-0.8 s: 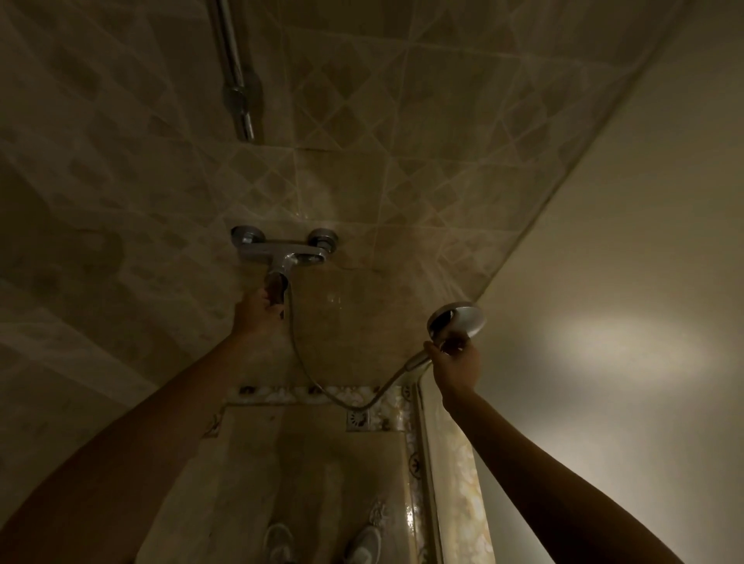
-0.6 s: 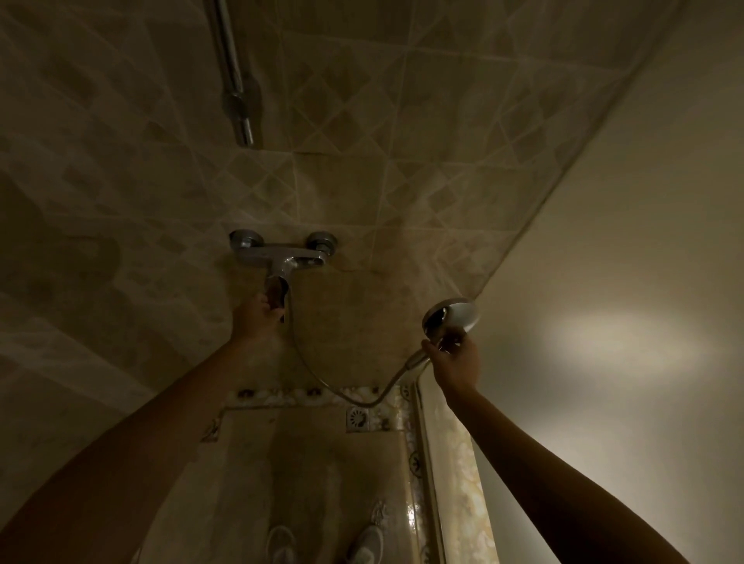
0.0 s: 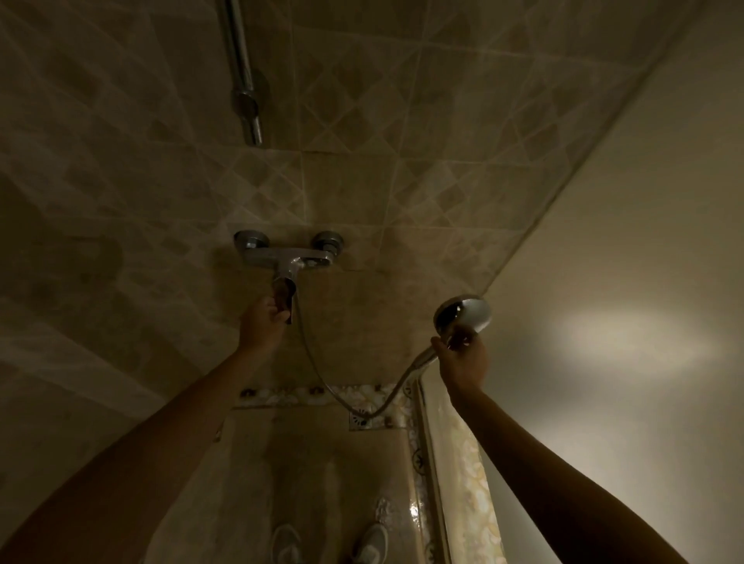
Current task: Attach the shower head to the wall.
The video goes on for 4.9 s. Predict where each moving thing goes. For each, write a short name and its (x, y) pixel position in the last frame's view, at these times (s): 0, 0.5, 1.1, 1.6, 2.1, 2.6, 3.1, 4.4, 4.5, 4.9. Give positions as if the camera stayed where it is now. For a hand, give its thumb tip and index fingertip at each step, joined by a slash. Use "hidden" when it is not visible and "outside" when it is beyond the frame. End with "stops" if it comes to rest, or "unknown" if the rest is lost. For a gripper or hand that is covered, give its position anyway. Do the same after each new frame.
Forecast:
chrome handheld shower head with hose: (459, 321) (440, 316) (433, 313) (434, 274) (429, 188) outside hidden hidden hidden hidden
left hand: (284, 316)/(278, 311) (283, 317)/(281, 314) (286, 315)/(282, 315) (355, 323)/(354, 334) (398, 261)/(405, 254) (392, 113)/(390, 91) outside unknown
right hand: (433, 341)/(451, 329) (418, 338)/(432, 326) (417, 334)/(428, 324) (417, 296)/(418, 288) (425, 222)/(418, 207) (410, 102)/(405, 75) outside unknown

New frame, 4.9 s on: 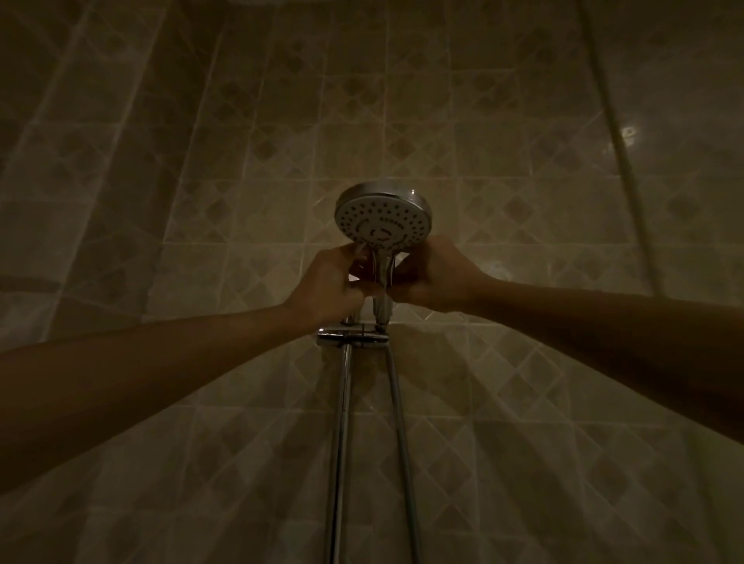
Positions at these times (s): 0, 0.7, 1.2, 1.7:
left hand: (379, 290)/(380, 260) (384, 292)/(379, 273) (382, 311)/(380, 290) (370, 396)/(385, 347)
right hand: (381, 290)/(382, 256) (371, 289)/(381, 285) (392, 300)/(388, 299) (373, 359)/(395, 315)

